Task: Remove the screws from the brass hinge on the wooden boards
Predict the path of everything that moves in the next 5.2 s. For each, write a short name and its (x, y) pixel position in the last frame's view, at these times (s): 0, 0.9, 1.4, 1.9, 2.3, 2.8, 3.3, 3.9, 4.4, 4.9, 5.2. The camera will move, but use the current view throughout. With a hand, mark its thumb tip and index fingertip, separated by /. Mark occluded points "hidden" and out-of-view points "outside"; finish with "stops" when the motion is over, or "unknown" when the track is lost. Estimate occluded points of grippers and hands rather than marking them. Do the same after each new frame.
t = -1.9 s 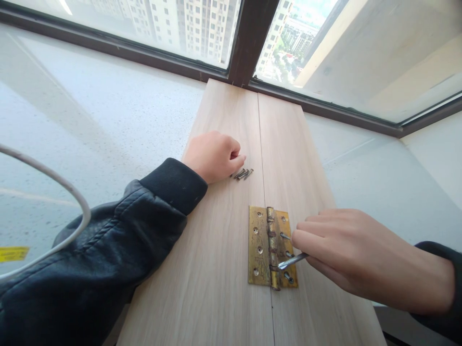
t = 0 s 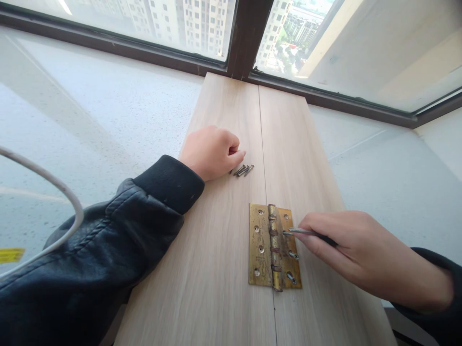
black-handled screwdriver: (315, 235) (320, 247) (313, 244) (326, 221) (304, 209) (309, 218) (308, 240) (310, 247) (322, 232) (335, 217) (323, 225)
right hand: (299, 231)/(305, 244) (306, 241)/(298, 239) (302, 237)/(311, 247) (301, 242)/(314, 239) (289, 239)/(301, 230) (287, 236)/(305, 237) (297, 238)/(309, 246) (306, 239)/(295, 237) unknown

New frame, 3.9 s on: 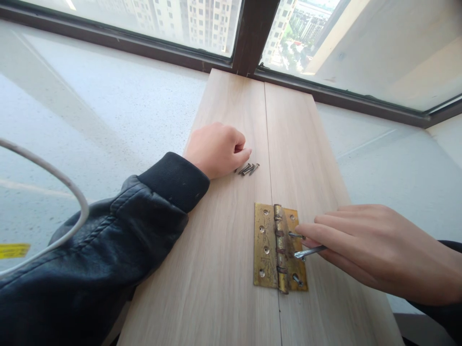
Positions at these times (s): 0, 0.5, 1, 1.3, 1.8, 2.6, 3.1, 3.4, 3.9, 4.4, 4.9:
black-handled screwdriver: (318, 250) (331, 235) (345, 219) (332, 227) (316, 214) (330, 235) (321, 238) (302, 238) (311, 238) (306, 164) (274, 149)
metal screw: (295, 235) (298, 236) (298, 236) (298, 236) (296, 234) (296, 236) (295, 236) (290, 222) (284, 201) (277, 180) (253, 164)

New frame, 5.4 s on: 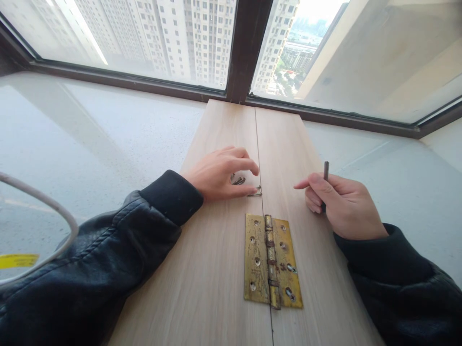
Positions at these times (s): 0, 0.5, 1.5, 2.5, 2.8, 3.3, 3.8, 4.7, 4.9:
black-handled screwdriver: (326, 180) (325, 188) (323, 187) (322, 188) (321, 188) stops
metal screw: (258, 189) (255, 196) (238, 172) (229, 180) (218, 182) (225, 177) (220, 184) (211, 198) (211, 198)
metal screw: (232, 179) hidden hidden (219, 179) (217, 185) (223, 181) (226, 180) stops
left hand: (255, 189)/(256, 178) (254, 194)/(252, 195) (237, 173)/(231, 176) (218, 165)/(204, 170) (222, 172)/(214, 172) (230, 192)/(227, 181) (234, 176)/(231, 178) (227, 170)/(224, 174) (231, 170)/(228, 175)
right hand: (310, 173)/(299, 188) (299, 184)/(294, 195) (301, 182)/(295, 195) (301, 184)/(295, 195) (300, 184)/(295, 196) (300, 184)/(295, 197) stops

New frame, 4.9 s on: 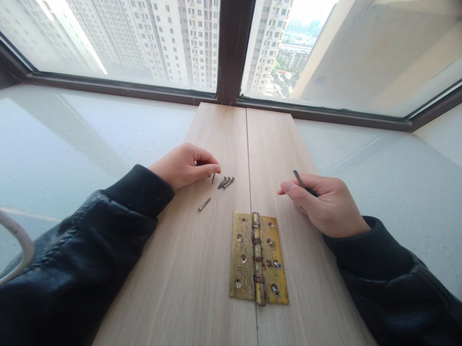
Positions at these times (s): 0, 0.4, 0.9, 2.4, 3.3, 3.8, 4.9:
metal screw: (204, 204) (204, 204) (204, 204) (215, 164) (215, 184) stops
left hand: (219, 169)/(217, 175) (222, 172)/(218, 174) (216, 178)/(215, 178) (215, 168)/(223, 163) (214, 179)/(214, 180) (214, 184)/(210, 185) (232, 181)/(230, 184)

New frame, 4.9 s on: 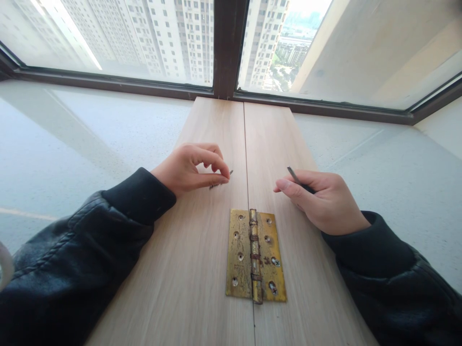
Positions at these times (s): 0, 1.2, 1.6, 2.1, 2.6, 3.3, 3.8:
metal screw: (230, 174) (205, 181) (207, 182) (211, 183) stops
metal screw: (224, 178) (224, 178) (224, 178) (224, 178) (224, 178) (232, 197) (232, 186)
left hand: (228, 178)/(226, 180) (210, 174)/(208, 176) (208, 176)/(205, 177) (211, 178)/(206, 178) (212, 179)/(208, 178) (231, 200)/(231, 198) (229, 185)/(224, 187)

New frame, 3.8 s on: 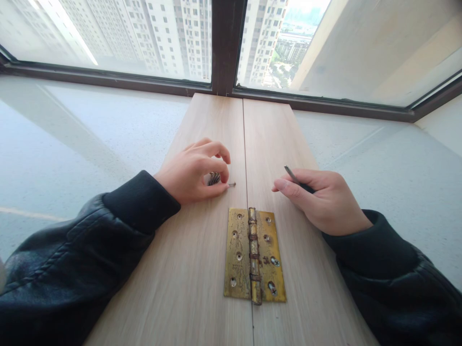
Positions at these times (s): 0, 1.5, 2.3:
black-handled screwdriver: (297, 182) (297, 182) (301, 244)
metal screw: (231, 185) (225, 174) (224, 176)
left hand: (228, 183)/(222, 185) (228, 192)/(231, 172) (223, 164)/(221, 158)
right hand: (276, 180)/(277, 194) (274, 182)/(279, 195) (282, 253)/(270, 253)

